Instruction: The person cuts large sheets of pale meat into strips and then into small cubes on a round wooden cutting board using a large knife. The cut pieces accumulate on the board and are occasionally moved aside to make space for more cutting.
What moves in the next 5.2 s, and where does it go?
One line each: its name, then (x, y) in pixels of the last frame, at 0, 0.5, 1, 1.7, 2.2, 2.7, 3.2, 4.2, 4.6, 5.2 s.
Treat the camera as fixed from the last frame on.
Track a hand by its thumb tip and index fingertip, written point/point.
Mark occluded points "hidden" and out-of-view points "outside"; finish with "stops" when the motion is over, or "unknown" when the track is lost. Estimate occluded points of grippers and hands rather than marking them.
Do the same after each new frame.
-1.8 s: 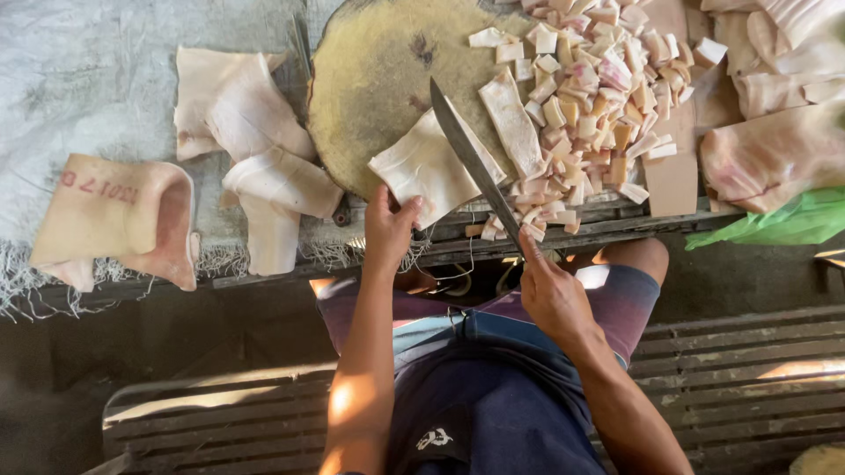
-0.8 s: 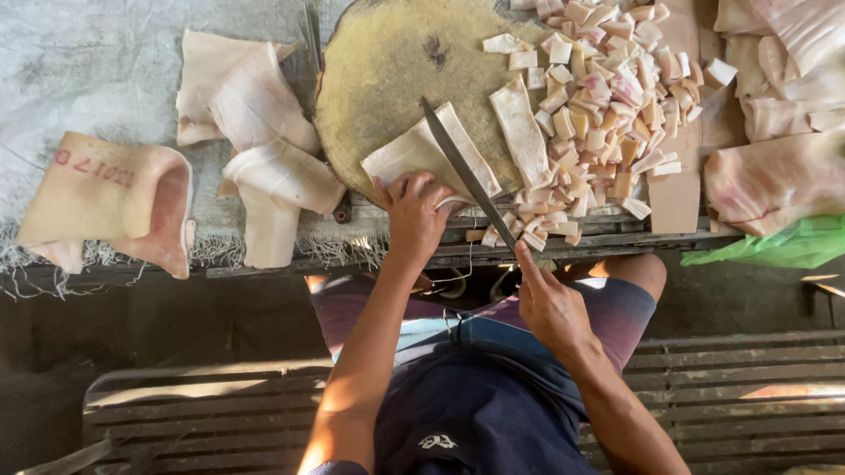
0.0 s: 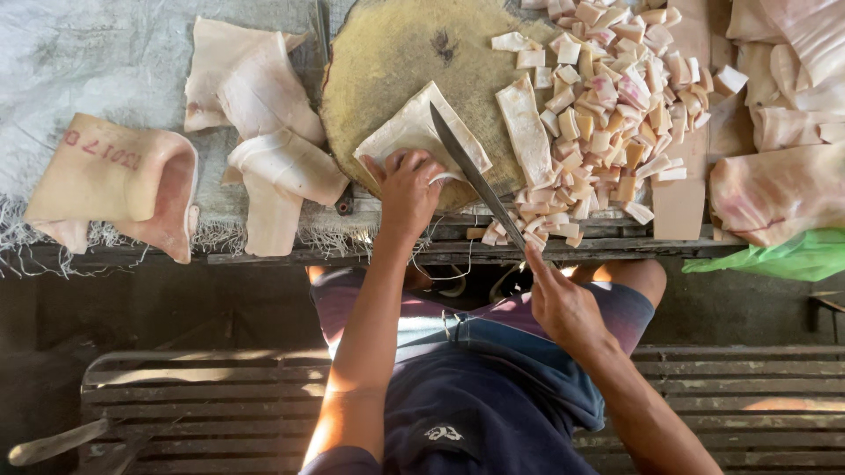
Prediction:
large knife: (479, 181) (512, 223) (469, 160) (475, 173) (489, 121) (467, 158) (443, 119) (469, 143) (466, 150) (480, 178)
pale square sheet of meat: (422, 142) (420, 139) (426, 154) (416, 161) (426, 163) (414, 154) (430, 176) (442, 183) (414, 180) (390, 180)
left hand: (443, 186)/(444, 177) (442, 184)/(441, 177) (450, 202)/(450, 195) (440, 202)/(433, 197) (446, 199)/(436, 196) (436, 183)/(428, 184) (459, 207)/(446, 204) (435, 162)/(421, 168) (392, 157)/(375, 159) (384, 146)/(373, 148)
right hand: (539, 292)/(539, 248) (570, 316)/(566, 270) (518, 272)/(519, 228) (522, 284)/(523, 241) (533, 263)/(545, 223) (506, 283)/(513, 233) (489, 226)/(488, 181) (509, 248)/(513, 203) (512, 264)/(515, 220) (526, 286)/(533, 240)

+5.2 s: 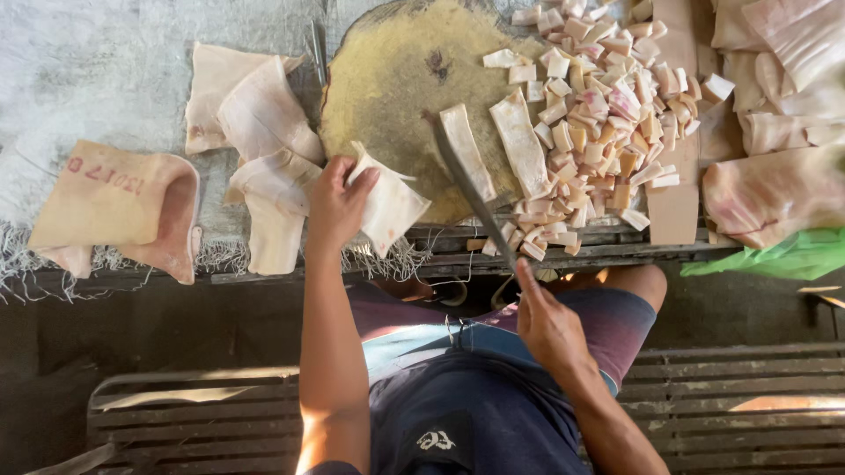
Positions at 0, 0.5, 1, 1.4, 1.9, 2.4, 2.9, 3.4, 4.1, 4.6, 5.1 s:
large knife: (474, 195) (515, 153) (466, 173) (529, 152) (490, 177) (508, 128) (475, 178) (475, 168) (502, 162) (467, 176) (513, 179)
pale square sheet of meat: (385, 201) (449, 165) (434, 169) (437, 168) (436, 167) (435, 166) (422, 187) (434, 174) (445, 160) (443, 163) (464, 151)
narrow pale meat strip: (467, 152) (483, 112) (493, 117) stops
narrow pale meat strip: hidden hidden hidden hidden hidden (480, 161) (484, 182) (506, 157) stops
left hand: (378, 167)/(368, 170) (438, 139)/(412, 131) (416, 186)/(382, 153) (413, 188)/(386, 157) (449, 230)/(446, 201) (448, 215)/(443, 207) (448, 225)/(442, 220) (454, 219)/(454, 208) (456, 213)/(454, 191) (459, 214)/(447, 199) (433, 205)/(426, 196)
right hand: (523, 300)/(528, 254) (544, 275)/(556, 234) (520, 273)/(515, 233) (536, 269)/(535, 237) (535, 284)/(539, 240) (547, 266)/(557, 221) (519, 267)/(522, 220) (522, 278)/(524, 234) (537, 277)/(544, 236) (514, 274)/(513, 234) (537, 283)/(544, 242)

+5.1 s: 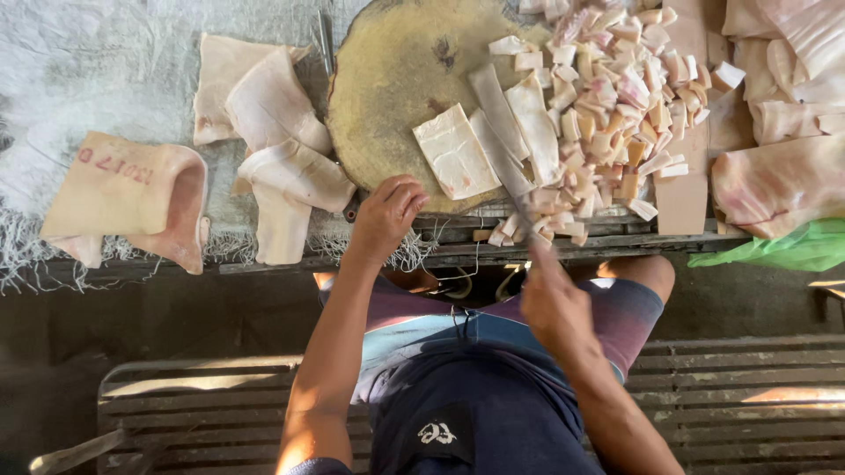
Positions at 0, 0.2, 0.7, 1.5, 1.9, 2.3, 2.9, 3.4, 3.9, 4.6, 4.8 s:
large knife: (506, 172) (470, 156) (479, 180) (447, 157) (492, 158) (580, 155) (598, 147) (558, 145) (543, 156) (576, 158) (581, 158)
pale square sheet of meat: (454, 153) (454, 153) (439, 151) (417, 167) (373, 152) (475, 123) stops
wide pale meat strip: (535, 128) (535, 128) (535, 128) (535, 128) (535, 128) (535, 128) (547, 137) (426, 60) (413, 55) stops
narrow pale meat strip: (498, 110) (498, 110) (498, 110) (498, 110) (498, 110) (498, 110) (491, 68) (390, 51) (383, 54) stops
left hand: (426, 199)/(420, 190) (452, 211)/(444, 180) (447, 193)/(444, 186) (441, 213)/(437, 204) (371, 145)/(369, 140) (476, 205)/(506, 119) (526, 150)/(548, 121) (425, 106)/(411, 47) (397, 146)/(405, 126) (398, 133)/(367, 102) (456, 148)/(440, 100)
right hand: (531, 275)/(537, 234) (521, 283)/(521, 238) (533, 279)/(530, 238) (511, 253)/(506, 212) (535, 267)/(541, 223) (573, 271)/(600, 228) (578, 254)/(610, 215) (555, 251)/(578, 212) (550, 259)/(567, 219) (573, 263)/(595, 222) (574, 264)/(598, 225)

